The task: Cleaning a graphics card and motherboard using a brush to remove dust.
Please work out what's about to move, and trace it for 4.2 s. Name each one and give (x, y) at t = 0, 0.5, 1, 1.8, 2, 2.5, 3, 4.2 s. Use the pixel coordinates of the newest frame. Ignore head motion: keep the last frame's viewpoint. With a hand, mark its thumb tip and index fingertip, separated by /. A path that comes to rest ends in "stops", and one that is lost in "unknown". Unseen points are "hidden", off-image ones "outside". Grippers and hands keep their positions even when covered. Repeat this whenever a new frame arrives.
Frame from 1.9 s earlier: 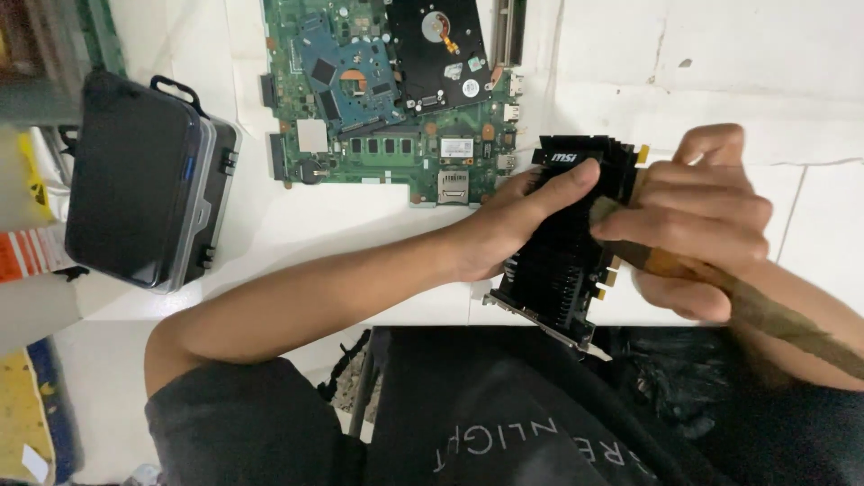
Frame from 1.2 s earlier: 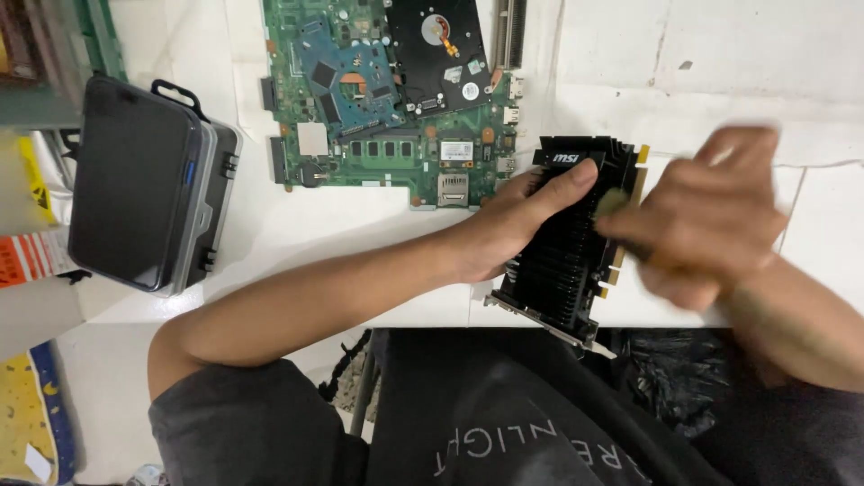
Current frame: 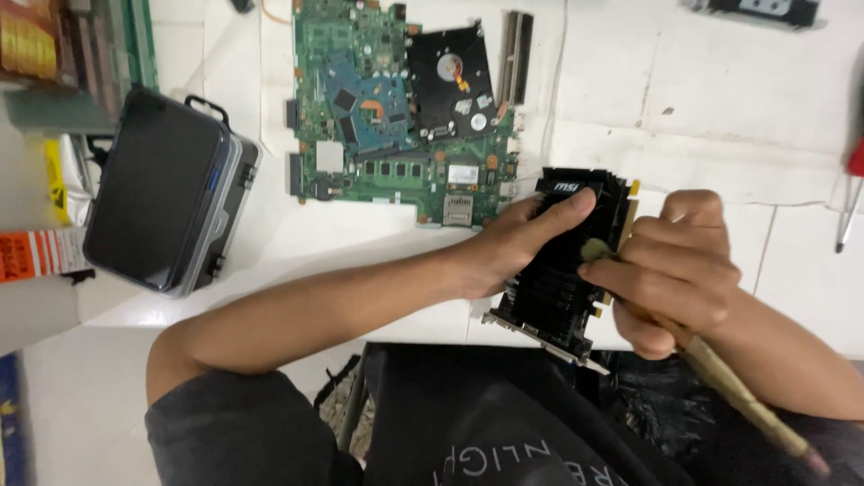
long wooden-handled brush: (702, 356) (747, 292) (715, 346) (742, 293) (726, 321) (740, 287) (713, 324) (738, 302)
left hand: (591, 197)/(591, 241) (588, 196)/(598, 235) (592, 198)/(592, 240) (591, 198)/(612, 236) (591, 199)/(611, 231) (591, 198)/(615, 229) (589, 199)/(599, 239) (585, 199)/(603, 199)
right hand: (650, 344)/(587, 277) (700, 264)/(613, 219) (661, 334)/(590, 273) (693, 283)/(608, 242) (666, 289)/(594, 249) (677, 249)/(617, 230) (650, 258)/(593, 244) (671, 275)/(603, 242)

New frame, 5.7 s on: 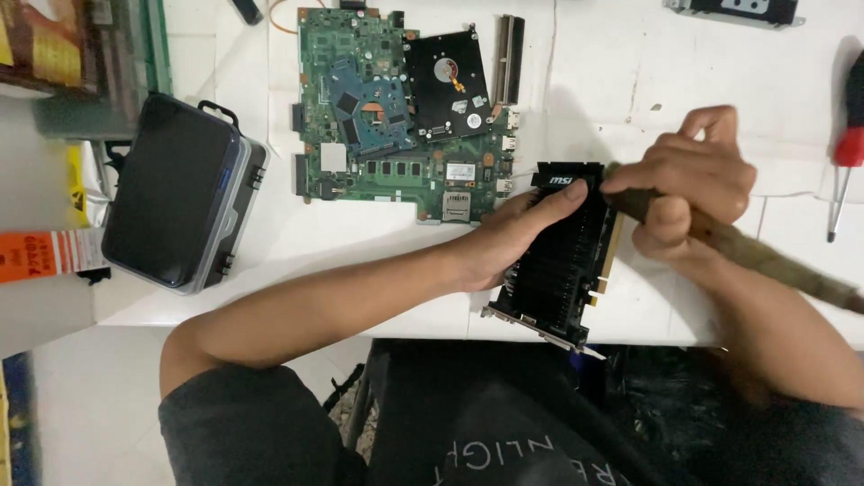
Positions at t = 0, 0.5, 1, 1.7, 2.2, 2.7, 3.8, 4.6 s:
long wooden-handled brush: (743, 248) (705, 315) (740, 261) (737, 268) (707, 306) (716, 297) (697, 309) (678, 315)
left hand: (583, 191)/(609, 221) (583, 184)/(590, 226) (578, 184)/(610, 206) (581, 184)/(612, 207) (584, 185)/(594, 223) (583, 185)/(598, 221) (583, 186)/(607, 206) (582, 185)/(610, 204)
right hand: (678, 205)/(616, 188) (645, 272)/(587, 241) (683, 211)/(615, 203) (672, 230)/(602, 216) (645, 271)/(590, 238) (654, 263)/(592, 233) (624, 252)/(585, 234) (599, 271)/(581, 236)

